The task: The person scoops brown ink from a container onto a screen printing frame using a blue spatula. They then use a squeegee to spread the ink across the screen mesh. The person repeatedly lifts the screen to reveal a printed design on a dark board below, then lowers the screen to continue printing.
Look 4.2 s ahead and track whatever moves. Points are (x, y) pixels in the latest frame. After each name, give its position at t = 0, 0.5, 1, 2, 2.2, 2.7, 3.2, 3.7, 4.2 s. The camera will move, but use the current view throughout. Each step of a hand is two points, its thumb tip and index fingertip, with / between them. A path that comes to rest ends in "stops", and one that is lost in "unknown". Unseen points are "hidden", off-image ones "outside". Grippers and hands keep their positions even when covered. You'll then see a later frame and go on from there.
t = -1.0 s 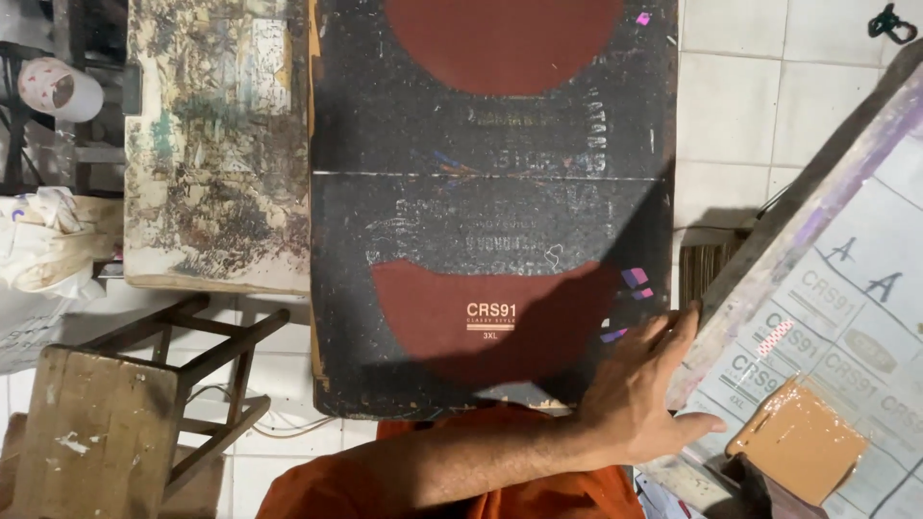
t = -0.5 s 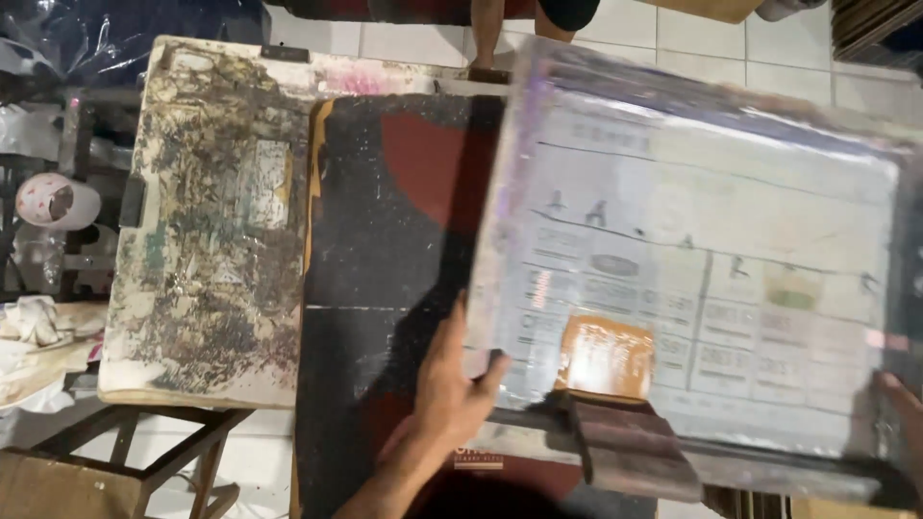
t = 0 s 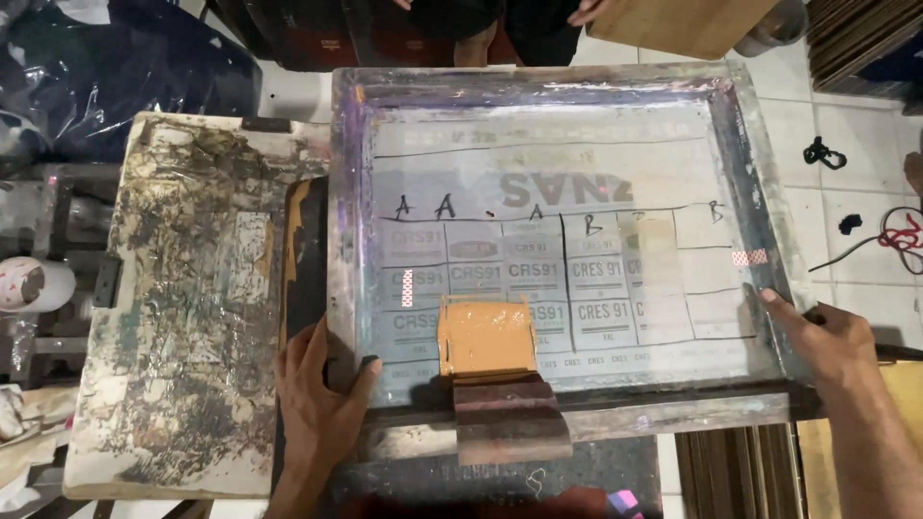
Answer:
screen printing frame: (562, 252) (552, 223) (552, 209) (534, 211) (522, 210) (516, 210) (522, 207) (538, 206) (538, 199)
small wooden squeegee: (508, 418) (502, 380) (505, 365) (484, 336) (480, 309) (491, 343) (487, 324) (485, 358) (488, 305)
left hand: (376, 366)/(328, 313) (372, 337)/(322, 286) (374, 325)/(324, 277) (374, 316)/(323, 273) (374, 315)/(324, 271) (375, 314)/(324, 270) (371, 313)/(326, 279) (366, 319)/(327, 282) (361, 323)/(319, 281)
right hand: (764, 294)/(800, 328) (753, 265)/(783, 307) (754, 253)/(782, 296) (503, 342)/(484, 314) (501, 311)/(487, 290) (517, 343)/(490, 319) (517, 335)/(493, 312) (504, 370)/(487, 340) (504, 313)/(495, 287)

